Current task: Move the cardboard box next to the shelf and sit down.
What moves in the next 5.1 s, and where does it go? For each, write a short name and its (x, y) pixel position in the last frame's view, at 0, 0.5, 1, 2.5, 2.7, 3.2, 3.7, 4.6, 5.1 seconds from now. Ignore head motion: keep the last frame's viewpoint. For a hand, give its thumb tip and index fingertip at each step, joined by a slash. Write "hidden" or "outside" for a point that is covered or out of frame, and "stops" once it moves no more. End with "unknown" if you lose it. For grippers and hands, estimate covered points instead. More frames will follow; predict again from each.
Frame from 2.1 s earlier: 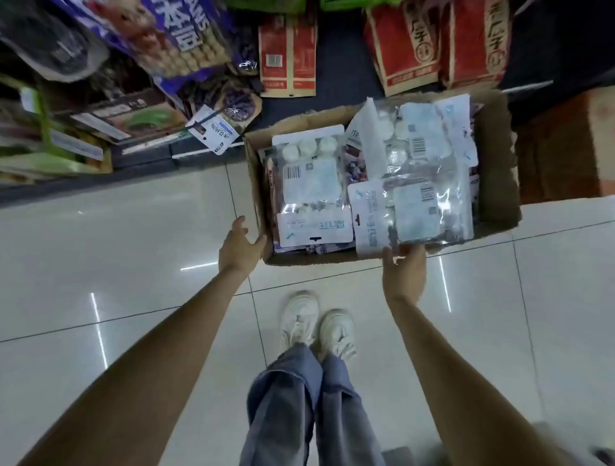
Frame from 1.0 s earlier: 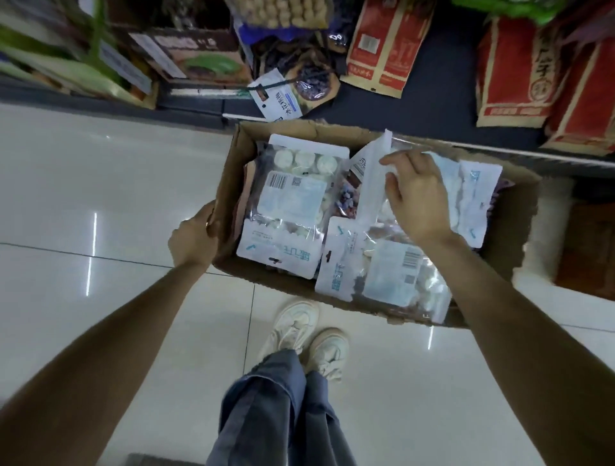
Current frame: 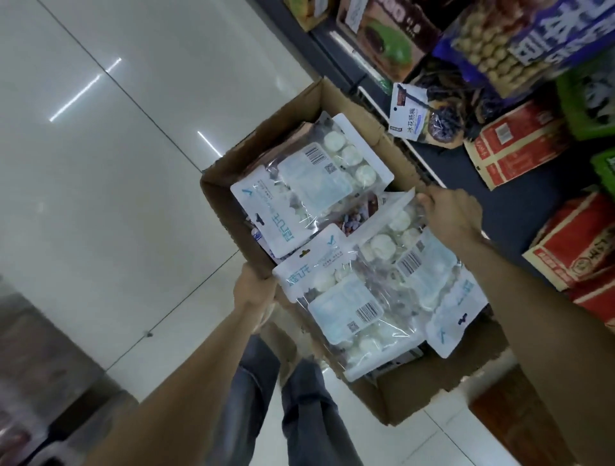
open cardboard box: (356, 252) (235, 183) outside outside outside outside outside stops
white candy bag: (312, 184) (312, 184) (312, 184) (312, 184) (312, 184) (312, 184) (312, 184) (312, 184) outside
left hand: (278, 274)/(270, 267) (25, 227)/(13, 223) outside outside outside outside outside outside outside
right hand: (425, 192)/(433, 195) (249, 4)/(277, 24) outside outside outside outside outside outside outside

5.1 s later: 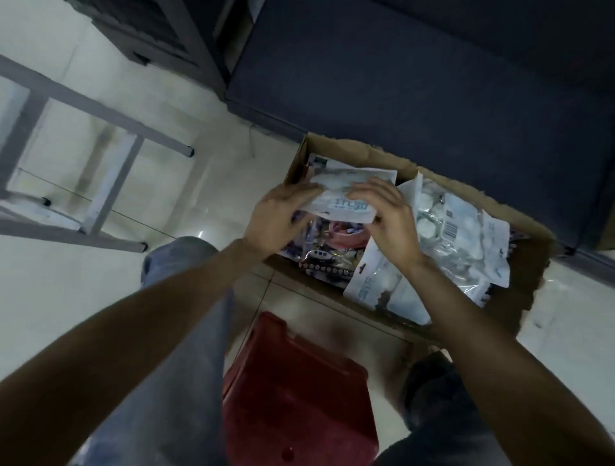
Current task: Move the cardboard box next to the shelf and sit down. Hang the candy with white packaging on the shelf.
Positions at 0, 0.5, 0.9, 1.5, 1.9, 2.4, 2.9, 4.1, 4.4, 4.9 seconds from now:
white candy bag: (344, 194) (362, 199) (344, 139) (268, 48) (285, 3) outside outside stops
white candy bag: (408, 288) (408, 288) (408, 288) (408, 288) (408, 288) (408, 288) (408, 288) (400, 262) (366, 232) (348, 137)
left hand: (314, 213)/(317, 185) (354, 148)/(353, 136) (316, 116)/(312, 119) outside outside outside (281, 4)/outside (400, 258)/(408, 259) (386, 212)/(391, 211) (291, 66)/(268, 41)
right hand: (363, 212)/(349, 195) (427, 157)/(431, 153) (425, 142)/(439, 166) outside outside outside (324, 27)/outside (432, 252)/(467, 216) (388, 266)/(436, 205) (399, 101)/(401, 109)

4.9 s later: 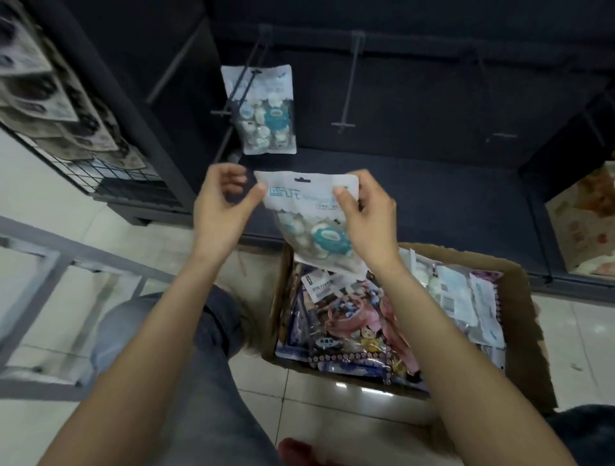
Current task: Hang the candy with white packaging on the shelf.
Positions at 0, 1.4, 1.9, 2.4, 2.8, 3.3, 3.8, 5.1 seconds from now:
white candy bag: (315, 223) (254, 140) (258, 121) stops
white candy bag: (456, 300) (456, 300) (456, 300) (437, 294) (435, 289) (398, 282) (306, 211) (257, 135)
left hand: (263, 182)/(245, 172) (226, 96)/(217, 101) (232, 143)/(229, 129) (398, 290)/(389, 263) (423, 309)/(437, 300) (373, 259)/(383, 262) (275, 189)/(266, 171) (223, 92)/(213, 86)
right hand: (338, 185)/(342, 191) (271, 94)/(275, 99) (282, 155)/(275, 143) (425, 312)/(438, 282) (460, 327)/(454, 304) (475, 312)/(483, 276) (357, 187)/(356, 190) (272, 93)/(272, 105)

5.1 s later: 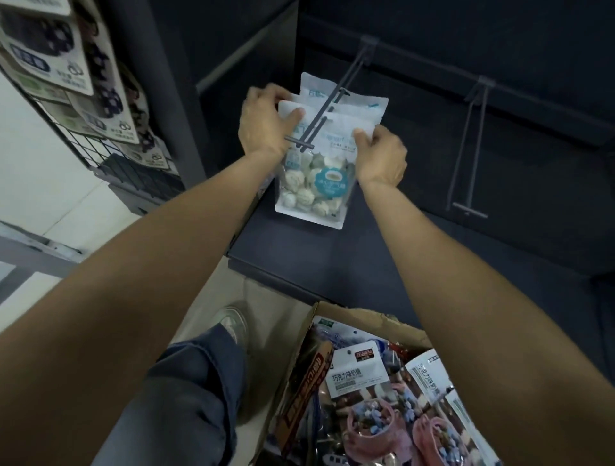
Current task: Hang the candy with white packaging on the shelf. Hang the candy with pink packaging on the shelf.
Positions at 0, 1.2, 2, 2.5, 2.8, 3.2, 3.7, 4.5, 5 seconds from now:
pink chocolate candy pouch: (367, 402) (367, 402) (384, 406) (478, 362) hidden outside outside outside hidden
pink chocolate candy pouch: (447, 428) (447, 428) (473, 465) outside hidden hidden outside outside outside
left hand: (300, 109)/(288, 97) (366, 445)/(347, 374) (387, 397)/(365, 364) (445, 292)/(455, 275) unknown
right hand: (362, 129)/(357, 143) outside/(453, 437) outside/(551, 451) outside unknown

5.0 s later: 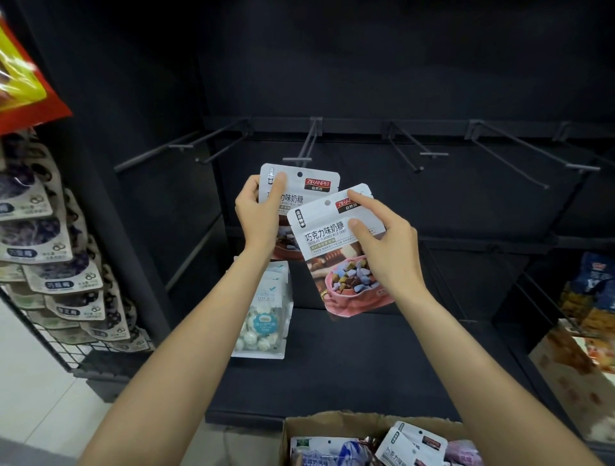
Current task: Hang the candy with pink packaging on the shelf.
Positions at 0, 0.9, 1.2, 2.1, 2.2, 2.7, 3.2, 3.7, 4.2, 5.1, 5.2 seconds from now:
pink chocolate candy pouch: (293, 207) (303, 171) (303, 171) hidden hidden hidden hidden hidden hidden hidden hidden
pink chocolate candy pouch: (343, 250) (320, 228) (300, 233) (312, 200) (310, 190) stops
pink chocolate candy pouch: outside outside outside outside outside outside outside outside outside (331, 316) (315, 278)
pink chocolate candy pouch: outside outside outside outside outside outside outside outside outside (417, 365) (401, 325)
left hand: (281, 176)/(279, 187) (257, 178)/(265, 178) (291, 210)/(285, 184) (303, 182)/(294, 155) (303, 193)/(291, 157) (340, 370)/(345, 354) outside/(370, 464) outside/(370, 434) outside (324, 257)/(324, 258) (306, 211)/(306, 222)
right hand: (355, 222)/(348, 194) (333, 207)/(328, 178) (313, 207)/(313, 178) (305, 213)/(322, 162) (314, 221)/(322, 167) (372, 378)/(362, 364) outside outside outside (365, 253)/(364, 266) (346, 217)/(349, 228)

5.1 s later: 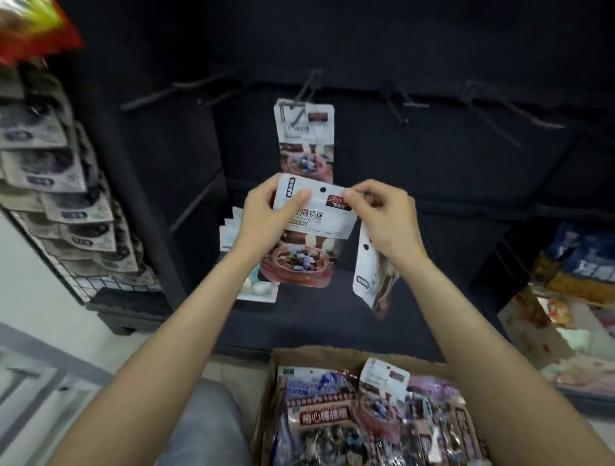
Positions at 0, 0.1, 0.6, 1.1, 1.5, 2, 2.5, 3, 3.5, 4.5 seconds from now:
pink chocolate candy pouch: (307, 231) (297, 202) (280, 155) (283, 154) (282, 152) (298, 132) (286, 103) (286, 103) (286, 103) hidden
pink chocolate candy pouch: (375, 274) (367, 246) (331, 195) (331, 190) (328, 189) (328, 178) (296, 176) (287, 157) (295, 150) hidden
left hand: (308, 190)/(308, 191) (295, 148)/(294, 158) (278, 120)/(277, 122) (281, 115)/(278, 121) (279, 117)/(277, 122) (287, 104)/(279, 96) (289, 143)/(290, 142) (280, 118)/(283, 122) (288, 110)/(275, 108) (350, 367)/(352, 353)
right hand: (344, 190)/(343, 201) (331, 157)/(334, 168) (313, 116)/(316, 123) (318, 113)/(321, 122) (316, 116)/(319, 124) (327, 100)/(339, 103) (307, 104)/(311, 129) (300, 118)/(300, 116) (315, 112)/(318, 107) (390, 383)/(382, 380)

